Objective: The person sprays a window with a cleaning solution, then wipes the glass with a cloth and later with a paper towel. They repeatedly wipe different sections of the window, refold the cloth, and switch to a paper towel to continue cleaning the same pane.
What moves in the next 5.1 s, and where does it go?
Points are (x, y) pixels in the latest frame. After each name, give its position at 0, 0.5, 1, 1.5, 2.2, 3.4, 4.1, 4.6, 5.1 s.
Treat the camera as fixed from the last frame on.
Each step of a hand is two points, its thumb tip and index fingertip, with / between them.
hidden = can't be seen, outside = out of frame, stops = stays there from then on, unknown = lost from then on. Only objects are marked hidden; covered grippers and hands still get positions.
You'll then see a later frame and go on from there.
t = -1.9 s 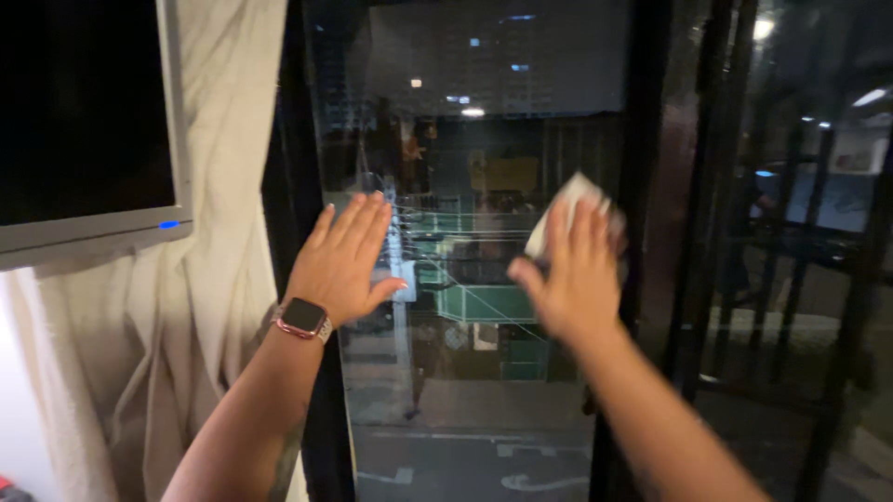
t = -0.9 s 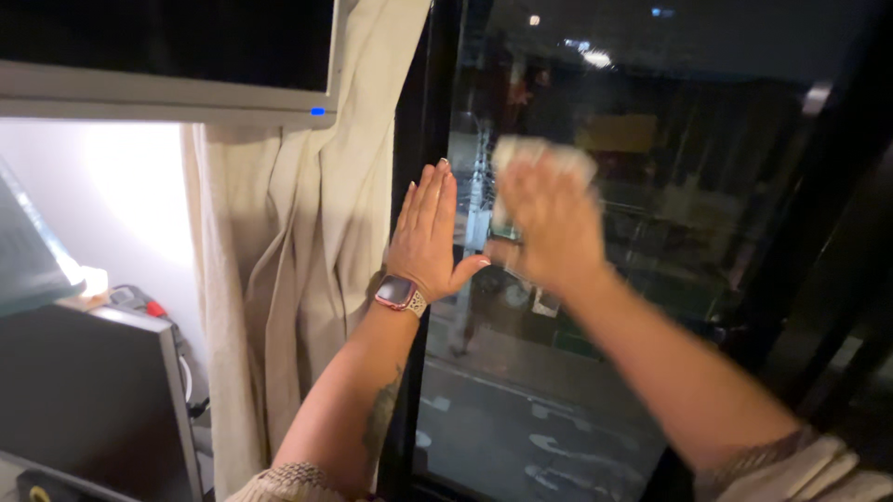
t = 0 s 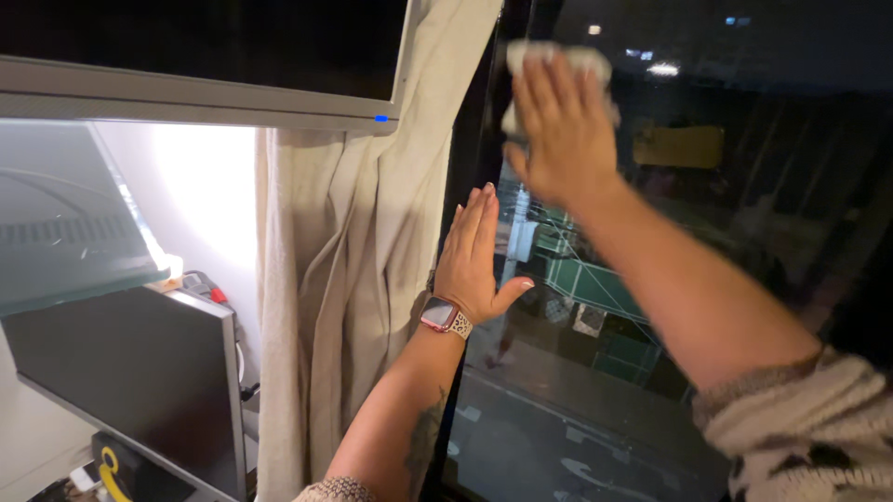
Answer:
crumpled white wiping cloth: (558, 70) (516, 287) (601, 110) (629, 187) (773, 192) (698, 412) (774, 392) (777, 378) (737, 479)
left hand: (531, 279)/(492, 200) (526, 284)/(481, 206) (506, 283)/(476, 221) (540, 324)/(510, 255) (638, 395)/(626, 308) (648, 446)/(636, 351) (670, 452)/(648, 357) (670, 448)/(646, 353) (666, 442)/(639, 349)
right hand: (498, 146)/(512, 70) (485, 341)/(486, 284) (511, 207)/(547, 122) (559, 261)/(594, 198) (652, 248)/(717, 187) (628, 433)/(694, 406) (698, 436)/(728, 385) (758, 403)/(773, 389) (756, 424)/(772, 442)

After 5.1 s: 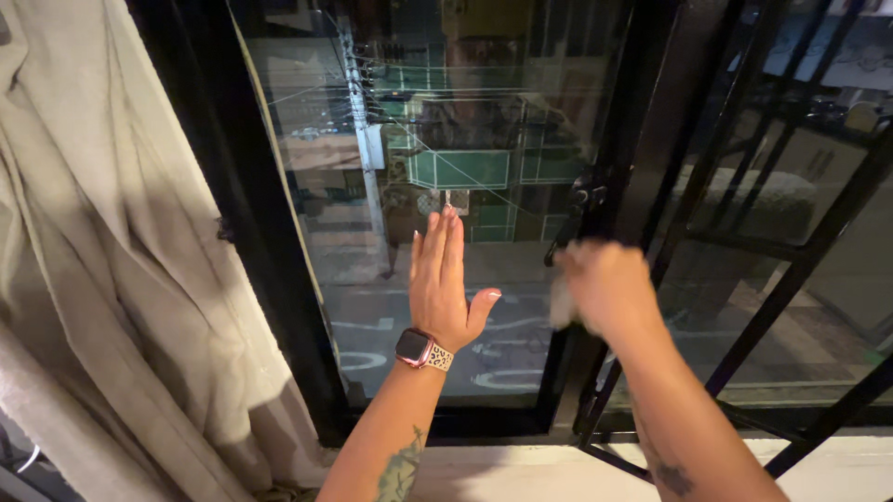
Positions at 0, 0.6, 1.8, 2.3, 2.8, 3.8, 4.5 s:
crumpled white wiping cloth: (562, 296) (580, 199) (504, 243) (530, 251) (530, 225) (467, 255) (411, 276)
left hand: (497, 296)/(457, 221) (544, 286)/(524, 232) (461, 284)/(468, 255) (509, 265)/(516, 250) (416, 270)/(412, 239) (307, 319)/(278, 284) (321, 352)/(294, 327)
right hand: (566, 247)/(580, 255) (587, 222)/(580, 206) (517, 265)/(507, 239) (492, 308)/(505, 265) (462, 275)/(513, 229) (428, 324)/(442, 265) (361, 329)/(383, 273)

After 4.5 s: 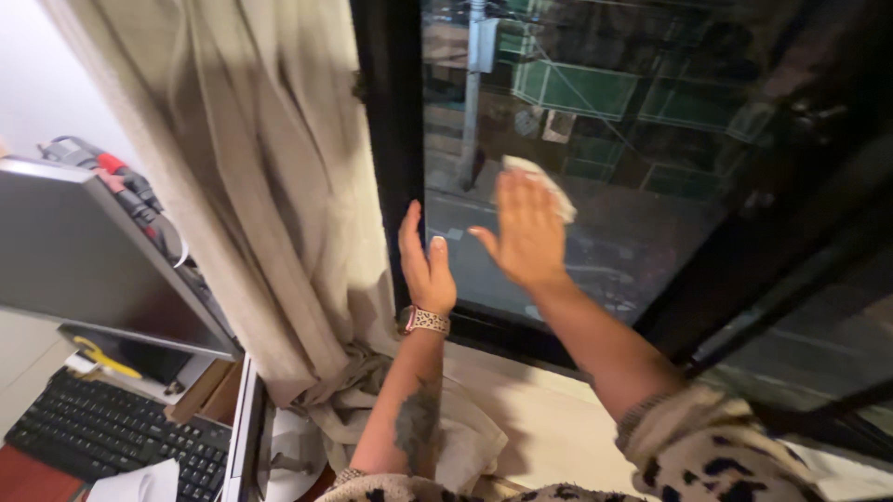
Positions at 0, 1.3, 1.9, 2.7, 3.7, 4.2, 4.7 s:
crumpled white wiping cloth: (540, 184) (648, 249) (480, 221) (607, 282) (460, 265) (568, 311) (574, 313)
left hand: (434, 238)/(414, 207) (430, 253)/(408, 224) (430, 262)/(412, 233) (439, 274)/(415, 245) (440, 299)/(421, 276) (441, 303)/(421, 279) (433, 304)/(419, 286)
right hand: (473, 226)/(510, 173) (582, 276)/(632, 244) (433, 259)/(439, 216) (549, 313)/(560, 276) (437, 298)/(430, 266) (533, 345)/(524, 312) (535, 345)/(538, 306)

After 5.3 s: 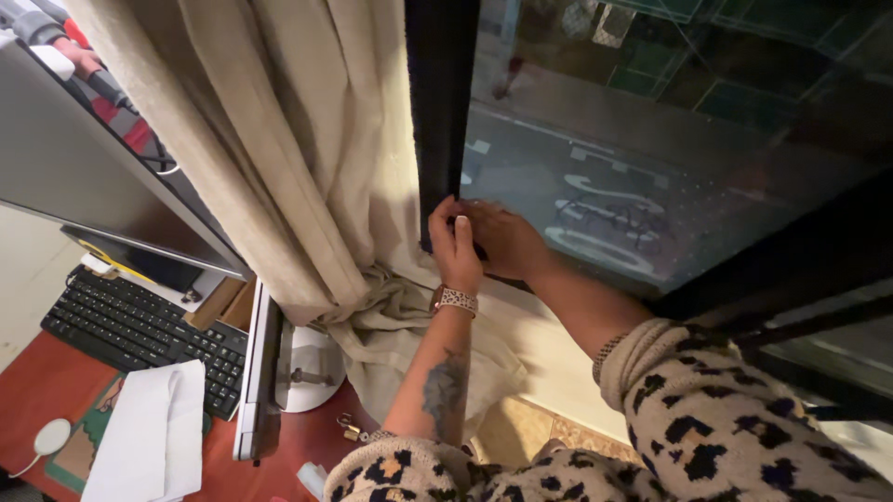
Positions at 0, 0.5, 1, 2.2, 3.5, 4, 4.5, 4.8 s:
crumpled white wiping cloth: (481, 204) (529, 225) (626, 249) (591, 291) outside outside outside outside
white paper towel sheet: (135, 432) (135, 432) (135, 432) (135, 432) (135, 432) (135, 432) (168, 422) (182, 407)
left hand: (460, 216)/(450, 197) (459, 224)/(454, 208) (500, 230)/(493, 216) (520, 448)/(499, 410) outside outside (142, 492)/(144, 484) (155, 465)/(158, 467)
right hand: (464, 255)/(461, 216) (518, 284)/(503, 227) (596, 307)/(590, 254) (597, 280)/(584, 282) outside outside/(331, 501) outside/(196, 498) (220, 480)/(214, 463)

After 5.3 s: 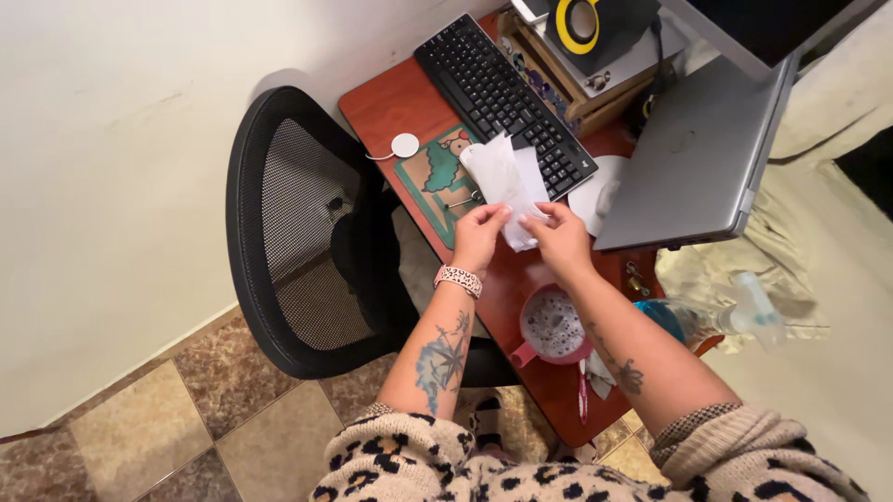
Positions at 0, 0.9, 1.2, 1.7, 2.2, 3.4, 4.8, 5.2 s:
white paper towel sheet: (495, 173) (480, 246) (562, 289) (850, 422) outside outside outside outside
folded white paper towels: (530, 198) (568, 250) stops
left hand: (513, 210)/(508, 204) (396, 196)/(408, 190) (458, 227)/(479, 216) (879, 394)/(878, 386) outside outside outside outside
right hand: (515, 217)/(529, 205) (544, 254)/(574, 176) (663, 284)/(674, 275) outside outside outside outside outside

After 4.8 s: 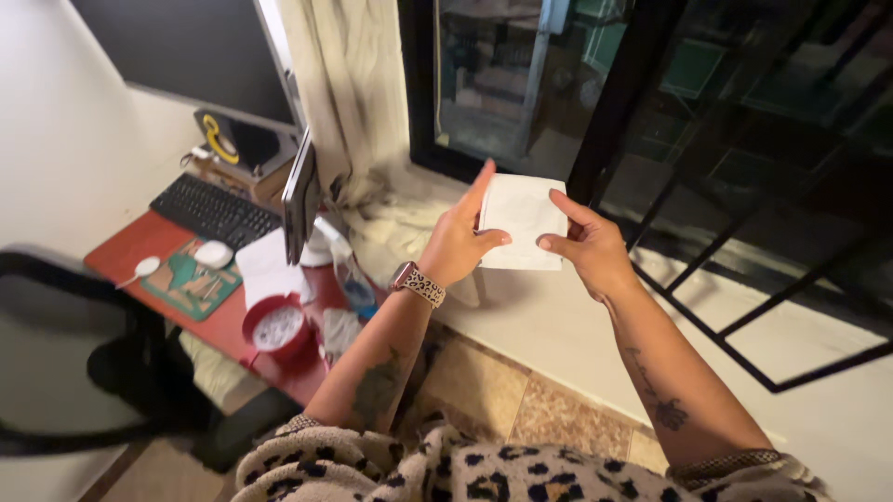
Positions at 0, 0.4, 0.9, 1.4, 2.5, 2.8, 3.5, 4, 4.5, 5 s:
white paper towel sheet: (522, 222) (540, 126) outside outside outside outside outside outside outside outside
left hand: (507, 237)/(493, 167) (521, 119)/(535, 85) outside outside outside outside outside outside outside outside
right hand: (538, 242)/(554, 194) (560, 125)/(566, 116) outside outside outside outside outside outside outside outside

